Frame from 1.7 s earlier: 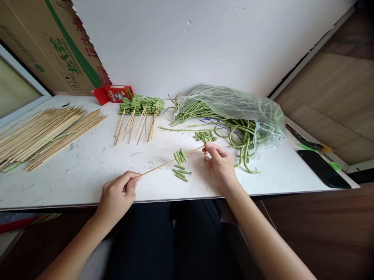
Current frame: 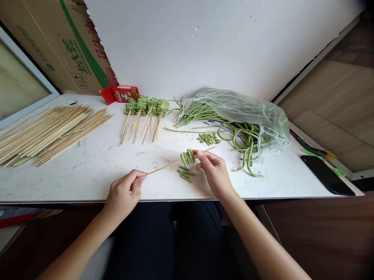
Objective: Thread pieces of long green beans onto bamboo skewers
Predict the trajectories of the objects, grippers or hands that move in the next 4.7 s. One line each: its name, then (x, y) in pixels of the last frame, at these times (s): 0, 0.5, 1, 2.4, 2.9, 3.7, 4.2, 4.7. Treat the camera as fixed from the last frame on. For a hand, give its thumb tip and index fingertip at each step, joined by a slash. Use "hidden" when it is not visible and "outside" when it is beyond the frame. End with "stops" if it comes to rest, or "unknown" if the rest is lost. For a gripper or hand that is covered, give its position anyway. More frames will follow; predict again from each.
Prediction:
bamboo skewer with green bean pieces: (178, 162) (172, 155) (173, 156) (178, 161) stops
cut green bean piece: (192, 156) (186, 146) (187, 147) (190, 156) stops
cut green bean piece: (188, 173) (189, 172) (208, 150) (213, 148) stops
right hand: (197, 153)/(193, 158) (190, 173)/(190, 170) (210, 151)/(206, 150) (215, 147)/(213, 151) (214, 147)/(212, 153) (213, 146)/(212, 152) (213, 146)/(211, 151) (213, 147)/(209, 150)

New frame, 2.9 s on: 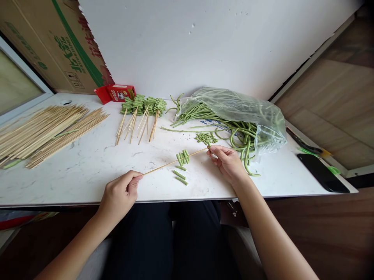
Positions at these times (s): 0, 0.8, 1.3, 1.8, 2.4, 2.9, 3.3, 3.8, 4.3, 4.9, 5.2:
bamboo skewer with green bean pieces: (175, 161) (174, 161) (174, 161) (174, 161) (174, 162) (174, 162) (173, 162) (174, 164) (175, 164) (171, 159) (170, 154)
cut green bean piece: (209, 148) (208, 148) (208, 147) (207, 146) (207, 147) (207, 147) (206, 147) (208, 148) (193, 154) (189, 151) (186, 146)
right hand: (210, 146)/(209, 152) (209, 145)/(209, 151) (209, 146)/(207, 150) (210, 146)/(206, 149) (208, 146)/(207, 153) (209, 147)/(207, 153) (208, 147)/(206, 153) (208, 149)/(205, 153) (194, 154)/(193, 161) (200, 150)/(190, 158) (182, 169)/(181, 167)

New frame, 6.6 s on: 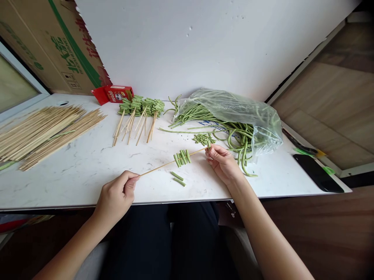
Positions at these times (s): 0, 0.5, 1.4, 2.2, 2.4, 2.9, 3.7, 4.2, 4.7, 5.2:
right hand: (209, 150)/(210, 148) (209, 149)/(210, 149) (210, 148)/(210, 149) (208, 150)/(211, 151) (210, 148)/(209, 149) (208, 146)/(208, 150) (207, 146)/(204, 149) (207, 146)/(204, 151) (206, 148)/(204, 154) (204, 148)/(203, 154)

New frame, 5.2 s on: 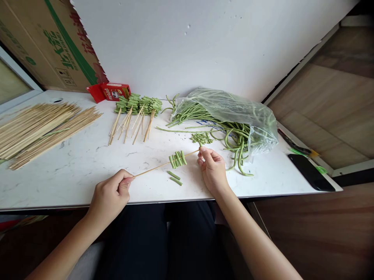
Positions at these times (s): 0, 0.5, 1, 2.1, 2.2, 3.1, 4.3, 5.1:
bamboo skewer with green bean pieces: (167, 163) (167, 163) (167, 163) (170, 164) (170, 165) (163, 155) (177, 144) (178, 148)
cut green bean piece: (200, 148) (200, 148) (200, 149) (190, 153) (186, 156) (182, 144) hidden hidden
cut green bean piece: (174, 175) (174, 175) (174, 175) (174, 175) (174, 175) (173, 174) (210, 141) (213, 142)
left hand: (128, 178)/(129, 184) (126, 177)/(129, 185) (126, 179)/(129, 185) (127, 178)/(130, 183) (127, 178)/(130, 183) (129, 174)/(131, 177) (146, 155)/(149, 160) (147, 155)/(148, 161)
right hand: (201, 147)/(200, 153) (201, 147)/(200, 153) (201, 148)/(199, 154) (190, 153)/(189, 161) (187, 154)/(188, 163) (177, 174)/(175, 176) (212, 140)/(209, 143) (217, 139)/(210, 144)

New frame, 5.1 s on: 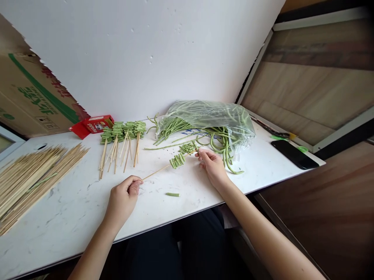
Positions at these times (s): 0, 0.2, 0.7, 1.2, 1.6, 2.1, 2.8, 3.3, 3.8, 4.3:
cut green bean piece: (197, 152) (197, 152) (197, 151) (197, 153) (197, 152) (196, 152) (195, 154) (186, 160) hidden hidden
cut green bean piece: (172, 194) (172, 194) (172, 194) (172, 194) (172, 194) (172, 194) (172, 194) (172, 194) (172, 194) (195, 157)
right hand: (199, 148)/(196, 153) (199, 149)/(196, 153) (198, 150)/(196, 153) (198, 151)/(195, 154) (199, 150)/(197, 153) (197, 151)/(196, 154) (196, 153)/(194, 156) (187, 158)/(188, 164) (172, 200)/(175, 190) (195, 156)/(193, 159)

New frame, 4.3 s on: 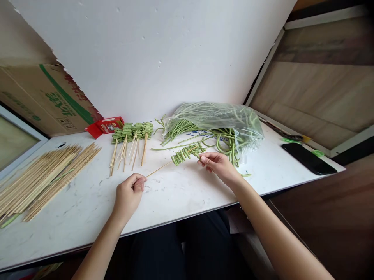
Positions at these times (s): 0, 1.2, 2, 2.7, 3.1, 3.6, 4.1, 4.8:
bamboo skewer with green bean pieces: (169, 162) (173, 167) stops
right hand: (200, 157)/(198, 160) (205, 154)/(204, 153) (204, 155)/(204, 153) (204, 153)/(203, 152) (202, 152)/(200, 155) (201, 154)/(201, 155) (201, 154)/(201, 156) (195, 157)/(195, 160)

